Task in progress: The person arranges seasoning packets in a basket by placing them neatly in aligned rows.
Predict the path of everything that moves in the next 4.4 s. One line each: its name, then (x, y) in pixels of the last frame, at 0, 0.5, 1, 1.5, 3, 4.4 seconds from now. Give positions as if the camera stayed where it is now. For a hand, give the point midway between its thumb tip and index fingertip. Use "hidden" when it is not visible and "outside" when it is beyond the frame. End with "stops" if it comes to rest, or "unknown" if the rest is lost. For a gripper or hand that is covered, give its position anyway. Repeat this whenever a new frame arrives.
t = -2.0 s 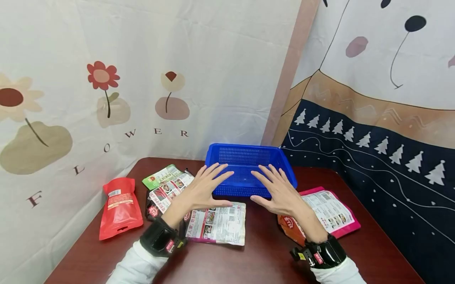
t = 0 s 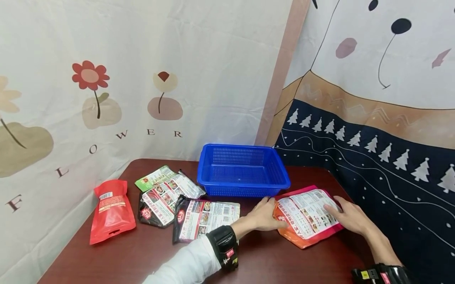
orange and red seasoning packet: (309, 215) (310, 217) (317, 225) (330, 220) (246, 163) (233, 156)
left hand: (284, 213) (281, 212) (283, 217) (295, 214) (211, 157) (193, 145)
right hand: (335, 202) (337, 203) (344, 206) (361, 200) (288, 154) (278, 151)

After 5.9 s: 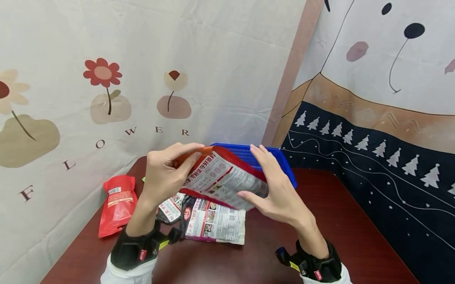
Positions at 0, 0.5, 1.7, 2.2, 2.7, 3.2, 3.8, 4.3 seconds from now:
orange and red seasoning packet: (225, 178) (223, 195) (226, 195) (234, 173) (251, 156) (260, 151) stops
left hand: (203, 153) (219, 171) (221, 171) (211, 148) (219, 148) (243, 171) (246, 176) (245, 175)
right hand: (246, 173) (233, 186) (233, 184) (254, 167) (276, 150) (286, 147) stops

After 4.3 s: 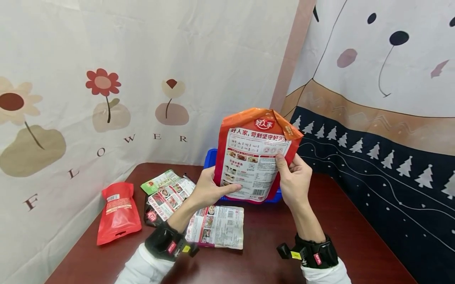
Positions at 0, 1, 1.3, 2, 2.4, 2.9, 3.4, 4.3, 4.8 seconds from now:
orange and red seasoning packet: (255, 155) (245, 144) (243, 147) (246, 151) (248, 152) (249, 152) (249, 152) (268, 143) (282, 139)
left hand: (241, 178) (231, 168) (226, 162) (217, 166) (221, 167) (229, 170) (230, 171) (233, 171) (209, 152)
right hand: (280, 150) (280, 147) (276, 150) (260, 161) (266, 158) (274, 156) (273, 156) (289, 149) (301, 146)

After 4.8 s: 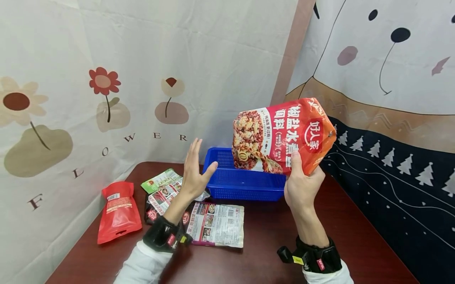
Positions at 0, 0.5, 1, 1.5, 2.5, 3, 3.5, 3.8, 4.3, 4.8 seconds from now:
orange and red seasoning packet: (283, 137) (290, 135) (301, 135) (300, 136) (282, 155) (276, 161) stops
left hand: (209, 150) (201, 158) (205, 170) (208, 173) (205, 173) stops
right hand: (302, 144) (309, 142) (314, 142) (312, 144) (294, 157) (289, 161) (283, 157) (281, 158) (281, 158) (283, 145)

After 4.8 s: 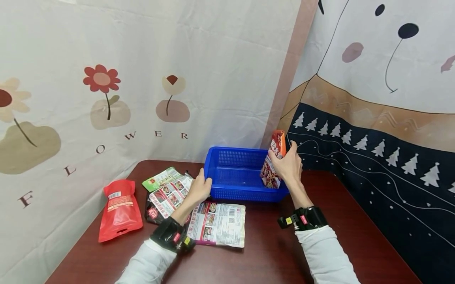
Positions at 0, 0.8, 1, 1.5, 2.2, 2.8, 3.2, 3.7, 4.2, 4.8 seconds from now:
black and purple seasoning packet: (214, 224) (214, 224) (214, 224) (214, 224) (214, 224) (214, 224) (214, 224) (218, 226) (223, 229) (237, 232)
right hand: (285, 144) (289, 144) (286, 147) (265, 161) (223, 207) (221, 211) (221, 214) (226, 220) (233, 222) (244, 222)

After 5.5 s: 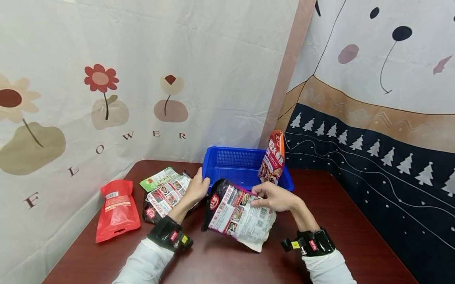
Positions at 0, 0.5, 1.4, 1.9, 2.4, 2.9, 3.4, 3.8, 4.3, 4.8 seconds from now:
black and purple seasoning packet: (239, 215) (235, 178) (247, 145) (249, 144) (248, 145) (244, 147) (243, 147) (242, 146) (236, 143) (232, 142)
left hand: (207, 173) (206, 173) (206, 172) (207, 153) (229, 157) (237, 166) (237, 165) (235, 165) (229, 161) (217, 155)
right hand: (257, 206) (254, 181) (262, 156) (264, 155) (263, 155) (259, 157) (257, 158) (256, 156) (261, 147) (259, 149)

